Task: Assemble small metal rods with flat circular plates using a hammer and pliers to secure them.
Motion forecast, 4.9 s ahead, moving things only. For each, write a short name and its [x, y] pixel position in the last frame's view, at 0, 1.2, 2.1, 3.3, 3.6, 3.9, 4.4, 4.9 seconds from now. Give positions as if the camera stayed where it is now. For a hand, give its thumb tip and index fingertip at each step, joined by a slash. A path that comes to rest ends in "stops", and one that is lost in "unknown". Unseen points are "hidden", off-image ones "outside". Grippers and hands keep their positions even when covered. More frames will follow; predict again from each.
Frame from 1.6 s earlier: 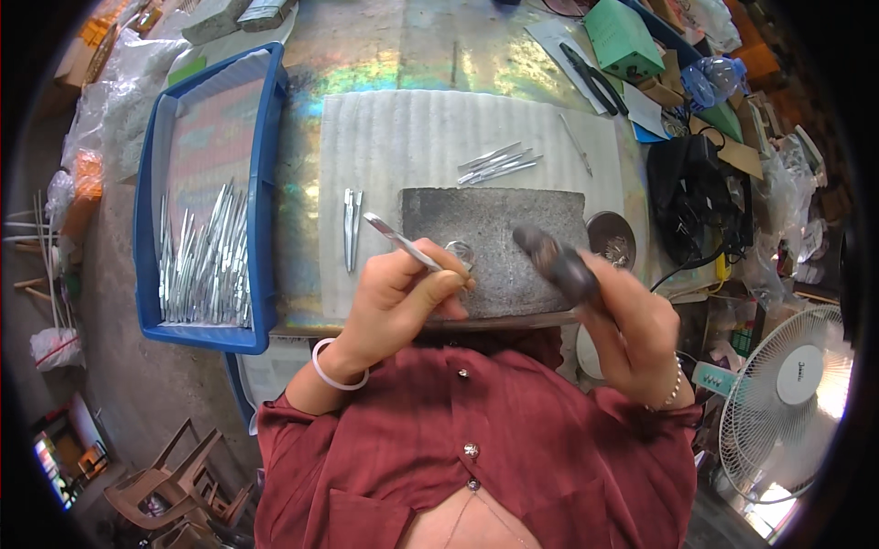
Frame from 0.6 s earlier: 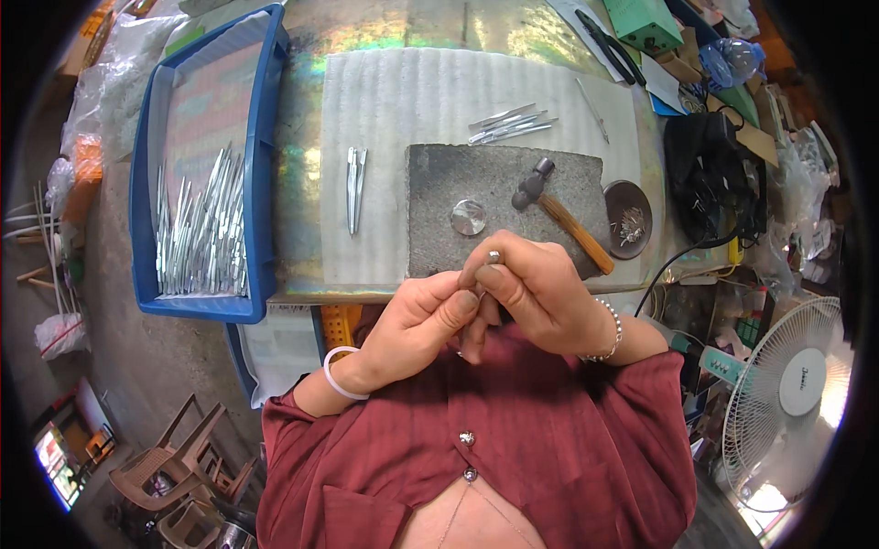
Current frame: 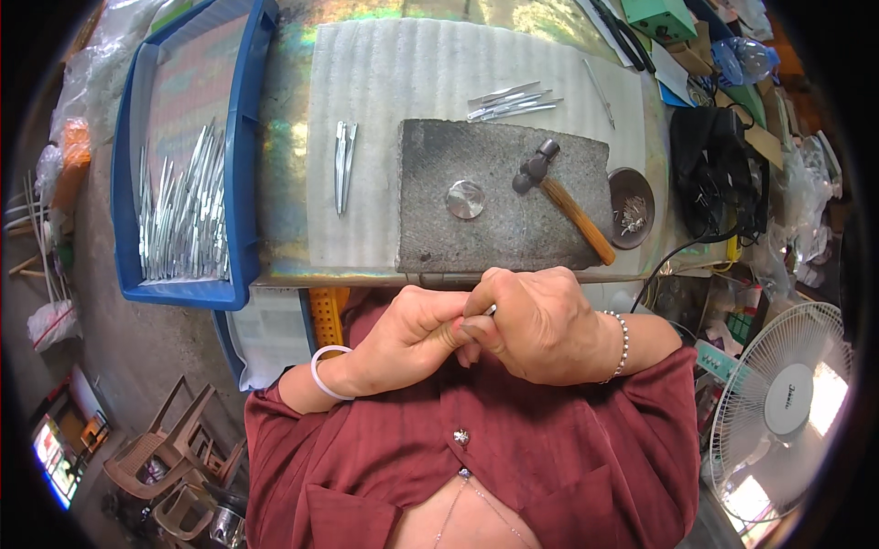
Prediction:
tapered silver metal rod: [486, 314] [463, 267] [426, 233] [466, 235] [472, 242] [476, 250] [462, 293] [479, 299]
slim silver metal rod: [599, 92] [599, 92] hidden [476, 232] [481, 238] [486, 247] [467, 297] [483, 304]
left hand: [483, 323]/[490, 339] [448, 249]/[496, 251] [396, 221]/[438, 228] [444, 261]/[446, 245] [458, 271]/[461, 254] [462, 280]/[464, 265] [464, 264]/[455, 273] [491, 249]/[485, 267]
right hand: [459, 325]/[482, 305] [472, 189]/[470, 212] [594, 76]/[600, 58] [460, 248]/[465, 228] [462, 257]/[472, 240] [466, 266]/[480, 251] [474, 228]/[484, 240] [504, 210]/[509, 233]

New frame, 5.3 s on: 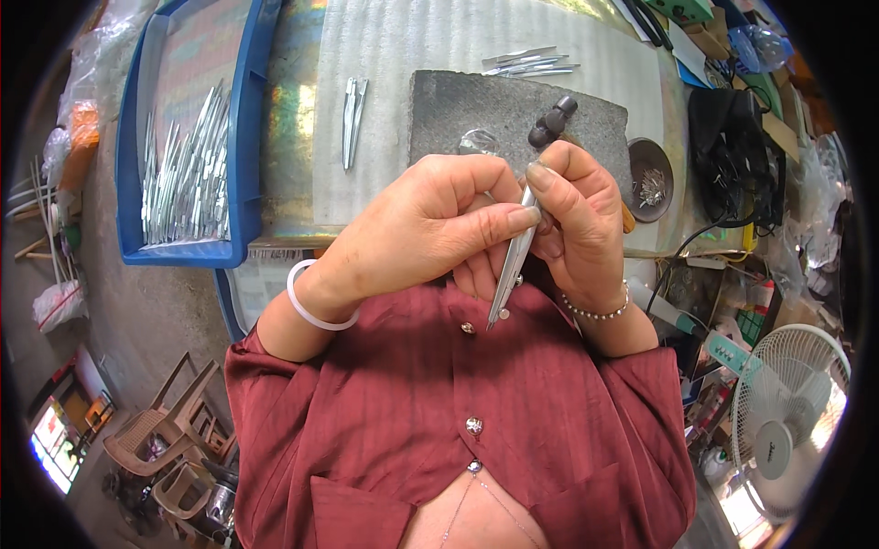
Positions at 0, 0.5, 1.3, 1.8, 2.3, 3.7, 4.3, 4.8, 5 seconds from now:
tapered silver metal rod: [510, 258] [529, 230] [528, 205] [535, 191] [421, 153] [475, 220] [480, 207] [475, 199] [472, 204]
slim silver metal rod: [516, 259] [532, 235] [530, 216] [535, 207] [630, 91] [624, 76] stops
left hand: [530, 209]/[517, 229] [557, 177]/[536, 202] [561, 156]/[539, 181] [569, 156]/[545, 173] [401, 132]/[413, 131] [472, 228]/[475, 224] [476, 215]/[480, 210] [476, 217]/[464, 205] [480, 221]/[458, 207]
right hand: [545, 166]/[546, 189] [565, 145]/[567, 171] [567, 128]/[568, 156] [580, 122]/[578, 145] [622, 41]/[628, 44] [474, 178]/[469, 183] [478, 173]/[472, 173] [487, 155]/[469, 159] [484, 161]/[462, 165]

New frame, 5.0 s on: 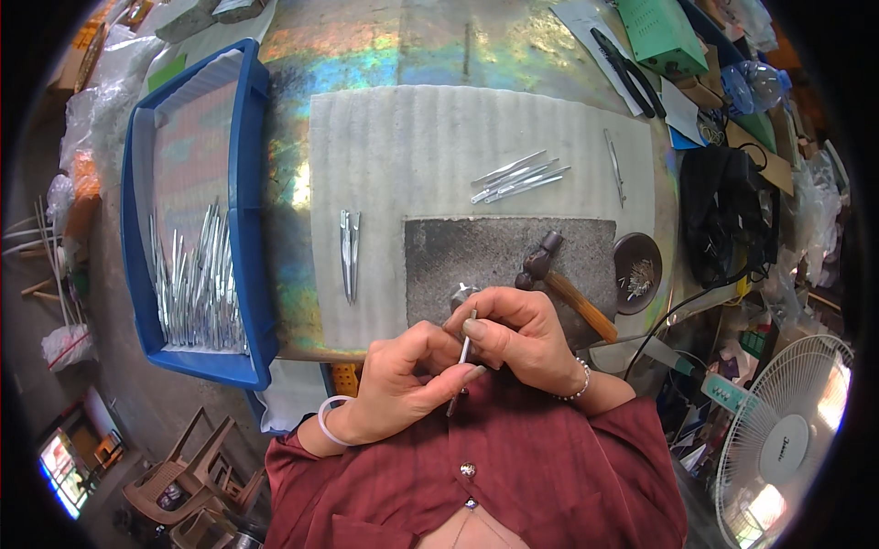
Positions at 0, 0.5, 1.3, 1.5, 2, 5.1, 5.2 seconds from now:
tapered silver metal rod: [463, 360] [454, 384] [465, 372] [458, 375] [409, 380] hidden hidden
left hand: [470, 369]/[452, 359] [458, 382]/[451, 377] [451, 413]/[449, 363] [444, 419]/[440, 362] [393, 384]/[399, 352] [500, 178]/[493, 166] [522, 200]/[516, 179]
right hand: [472, 324]/[453, 326] [458, 353]/[447, 348] [500, 323]/[477, 320] [506, 322]/[482, 318] [475, 362]/[461, 350] [719, 500]/[729, 496] [715, 494]/[727, 486]

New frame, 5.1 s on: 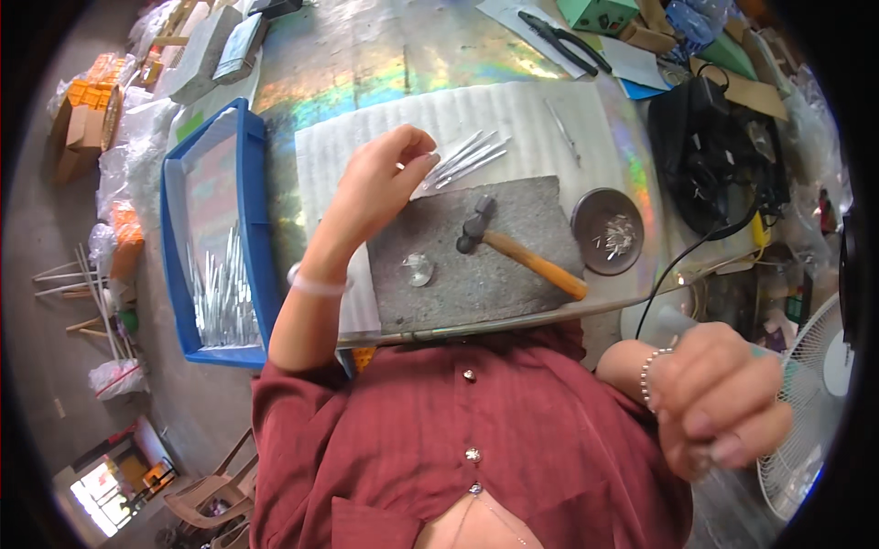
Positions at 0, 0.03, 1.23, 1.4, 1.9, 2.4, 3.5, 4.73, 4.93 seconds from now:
left hand: [431, 159]/[428, 152] [435, 168]/[434, 155] [393, 467]/[376, 403] [320, 477]/[301, 423] unknown
right hand: [699, 467]/[716, 461] [689, 457]/[710, 445] [475, 433]/[481, 404] [396, 470]/[400, 436] [430, 412]/[391, 386] [423, 394]/[387, 380] [511, 280]/[505, 250] [502, 290]/[493, 260] [499, 286]/[491, 258]

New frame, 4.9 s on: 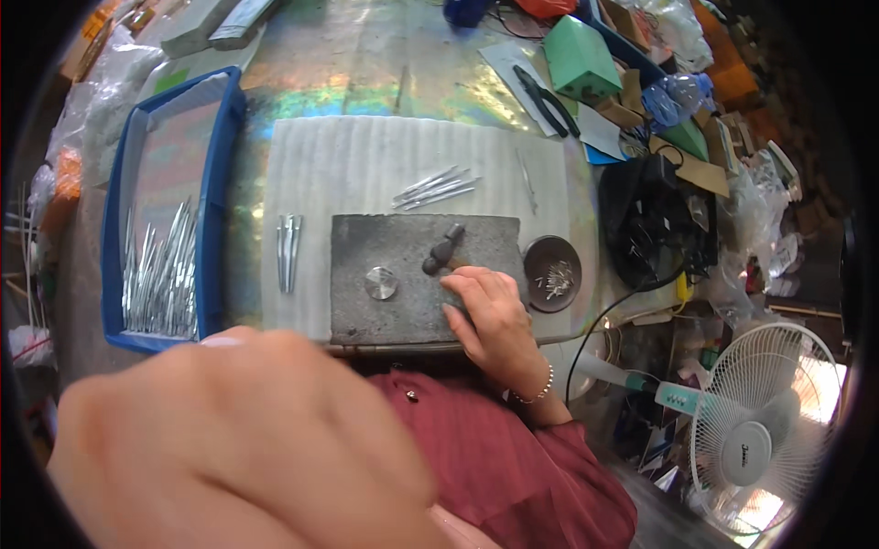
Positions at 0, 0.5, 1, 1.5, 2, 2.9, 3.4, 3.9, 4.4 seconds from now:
ball-peen hammer with wooden handle: [467, 270] [467, 270] [467, 270] [467, 270] [468, 276] [571, 265] [560, 263] [579, 260] [538, 277]
tapered silver metal rod: hidden hidden hidden hidden [407, 185] [343, 307] [336, 311] [337, 301] [316, 299]
right hand: [452, 308]/[450, 281] [446, 302]/[445, 275] [440, 305]/[440, 281] [452, 300]/[454, 269] [469, 295]/[474, 260] [564, 266]/[572, 261] [555, 268]/[562, 268] [565, 258]/[568, 261] [517, 279]/[515, 268]

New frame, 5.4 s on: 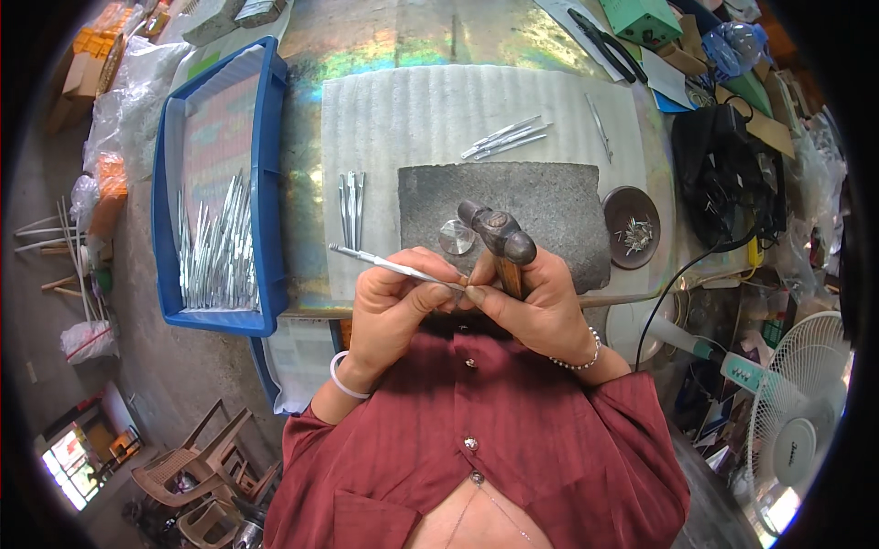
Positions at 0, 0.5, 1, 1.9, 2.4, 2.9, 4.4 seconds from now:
ball-peen hammer with wooden handle: [507, 268] [503, 245] [492, 231] [529, 236] [520, 271] [518, 257] [531, 307]
tapered silver metal rod: [398, 268] [388, 245] [381, 238] [409, 240] [458, 266] [467, 257] [460, 254]
left hand: [442, 288]/[450, 271] [406, 255]/[417, 254] [418, 252]/[421, 244] [436, 244]/[442, 241] [443, 265]/[457, 244] [451, 259]/[460, 244] [450, 256]/[459, 250]
right hand: [478, 293]/[480, 279] [477, 264]/[483, 224] [480, 245]/[482, 208] [511, 257]/[513, 220] [490, 282]/[485, 238] [505, 295]/[499, 247] [569, 365]/[561, 312]

